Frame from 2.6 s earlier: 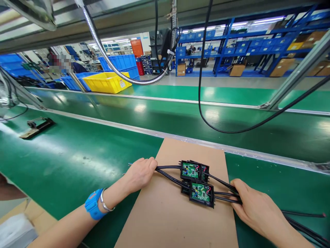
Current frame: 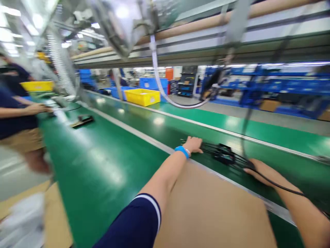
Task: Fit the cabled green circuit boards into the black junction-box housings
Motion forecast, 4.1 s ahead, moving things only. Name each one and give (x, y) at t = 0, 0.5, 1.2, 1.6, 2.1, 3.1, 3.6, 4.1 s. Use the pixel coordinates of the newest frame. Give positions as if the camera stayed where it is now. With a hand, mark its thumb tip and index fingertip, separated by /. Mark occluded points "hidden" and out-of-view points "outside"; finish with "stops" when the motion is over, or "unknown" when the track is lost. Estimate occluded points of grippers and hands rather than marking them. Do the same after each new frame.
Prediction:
bunch of assembled black junction boxes with cables: (224, 155) hidden hidden (187, 150) stops
white wrapped packet: hidden hidden hidden (119, 211) (149, 179) stops
white wrapped packet: hidden hidden hidden (125, 193) (162, 171) stops
white foam wrapper: hidden hidden outside (92, 243) (188, 221) (195, 215) (158, 161) (189, 230)
white foam wrapper: hidden hidden outside (120, 211) (211, 229) outside (247, 246) outside
left hand: (206, 150)/(205, 143) outside outside outside/(104, 195) (181, 239)/(198, 229) (195, 179)/(187, 184) (140, 104)/(153, 110) outside

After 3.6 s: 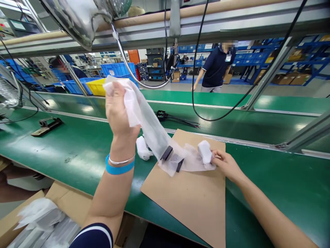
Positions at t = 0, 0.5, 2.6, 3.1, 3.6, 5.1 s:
white foam wrapper: (144, 121) (172, 157) hidden hidden (93, 128) (105, 166)
white foam wrapper: (202, 156) (213, 154) hidden hidden (98, 126) (113, 175)
black junction-box housing: hidden hidden (182, 151) (175, 138) (186, 133) (191, 146)
black junction-box housing: hidden hidden (188, 159) (182, 144) (178, 140) (191, 154)
black junction-box housing: (167, 154) hidden hidden (166, 164) (166, 164) (169, 172)
black junction-box housing: hidden hidden (163, 188) (163, 188) (163, 188) (178, 187)
left hand: (125, 87)/(133, 91) (203, 152)/(198, 153) unknown
right hand: (210, 160)/(212, 160) (222, 167)/(218, 167) (184, 152)/(182, 154) (171, 135)/(170, 133) (178, 135)/(178, 138) (177, 179)/(175, 179)

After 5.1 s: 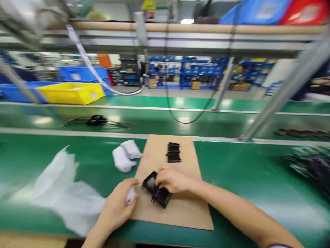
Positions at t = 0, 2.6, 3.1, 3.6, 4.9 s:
black junction-box housing: (151, 183) (166, 172) (169, 175) hidden hidden
black junction-box housing: (162, 196) (168, 187) (174, 187) hidden (170, 197)
green circuit board with black cables: hidden hidden hidden (312, 150) (203, 128)
green circuit board with black cables: hidden hidden hidden (311, 151) (206, 129)
green circuit board with black cables: hidden hidden hidden (311, 152) (210, 130)
green circuit board with black cables: hidden hidden hidden (311, 154) (217, 132)
right hand: (160, 188)/(158, 189) (172, 216)/(161, 186) (173, 197)/(159, 161) (308, 145)/(315, 143) (239, 142)/(245, 153)

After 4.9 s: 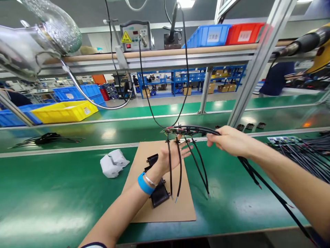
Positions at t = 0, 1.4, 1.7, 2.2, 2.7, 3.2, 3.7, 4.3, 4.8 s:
green circuit board with black cables: (175, 130) (159, 156) (164, 162) (166, 155) (168, 162) (164, 159) (158, 159) (152, 157) (155, 160)
green circuit board with black cables: (178, 130) (159, 166) (161, 167) (162, 161) (165, 169) (163, 164) hidden hidden hidden
green circuit board with black cables: (179, 131) (158, 174) (158, 172) (165, 169) (161, 177) (162, 166) stops
green circuit board with black cables: (181, 132) (155, 180) (155, 175) (160, 178) (158, 188) (154, 176) stops
left hand: (168, 148)/(184, 137) (153, 180)/(159, 173) (153, 180)/(158, 177) (157, 172)/(159, 176) (158, 185)/(158, 182) (139, 174)/(144, 173) (146, 163)/(148, 163) (144, 163)/(146, 164) (145, 168)/(148, 168)
right hand: (205, 138)/(211, 146) (158, 162)/(160, 163) (160, 167)/(163, 169) (162, 171)/(166, 170) (166, 168)/(173, 176) (168, 164)/(173, 171) (164, 157)/(158, 154) (153, 158)/(149, 163) (157, 163)/(152, 166)

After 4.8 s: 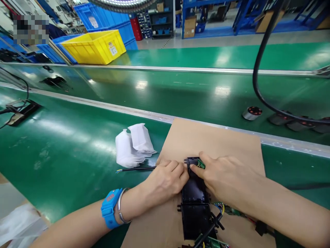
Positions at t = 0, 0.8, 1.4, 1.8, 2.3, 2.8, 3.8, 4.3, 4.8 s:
black junction-box housing: (195, 166) (200, 167) (200, 167) (201, 170) (201, 170) (204, 170) (207, 175) (207, 173) (200, 167)
green circuit board with black cables: (201, 165) (201, 167) (199, 165) (202, 168) (202, 168) (205, 169) (208, 175) (206, 172) (200, 167)
left hand: (182, 175)/(185, 171) (195, 177)/(192, 167) (200, 172)/(200, 154) (203, 175)/(203, 159) (205, 178)/(202, 160) (206, 179)/(199, 164) (202, 173)/(206, 162) (204, 173)/(206, 158) (195, 173)/(199, 168)
right hand: (206, 175)/(194, 170) (203, 162)/(200, 160) (204, 167)/(204, 159) (211, 176)/(202, 151) (219, 175)/(212, 152) (221, 172)/(223, 180) unknown

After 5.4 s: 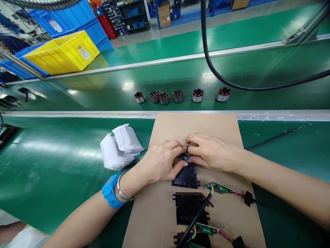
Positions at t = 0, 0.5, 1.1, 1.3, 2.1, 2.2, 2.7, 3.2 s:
black junction-box housing: (186, 156) (188, 157) (192, 160) stops
black junction-box housing: (186, 176) (186, 176) (186, 176) (186, 176) (186, 176) (186, 176) (185, 181) (183, 183)
green circuit board with black cables: (186, 156) (188, 158) (192, 160) (191, 160) (193, 159) stops
green circuit board with black cables: hidden hidden hidden hidden (202, 196) (194, 196) (192, 177) hidden
left hand: (185, 163)/(188, 152) (186, 165)/(188, 153) (187, 166)/(189, 154) (182, 164)/(187, 158) (180, 198)/(182, 198) (172, 191)/(176, 191) (165, 184)/(168, 186) (167, 187)/(169, 189)
right hand: (190, 159)/(188, 155) (191, 160)/(190, 155) (192, 160)/(189, 154) (195, 159)/(192, 159) (209, 194)/(188, 182) (199, 191)/(180, 186) (197, 187)/(181, 183) (189, 190)/(185, 186)

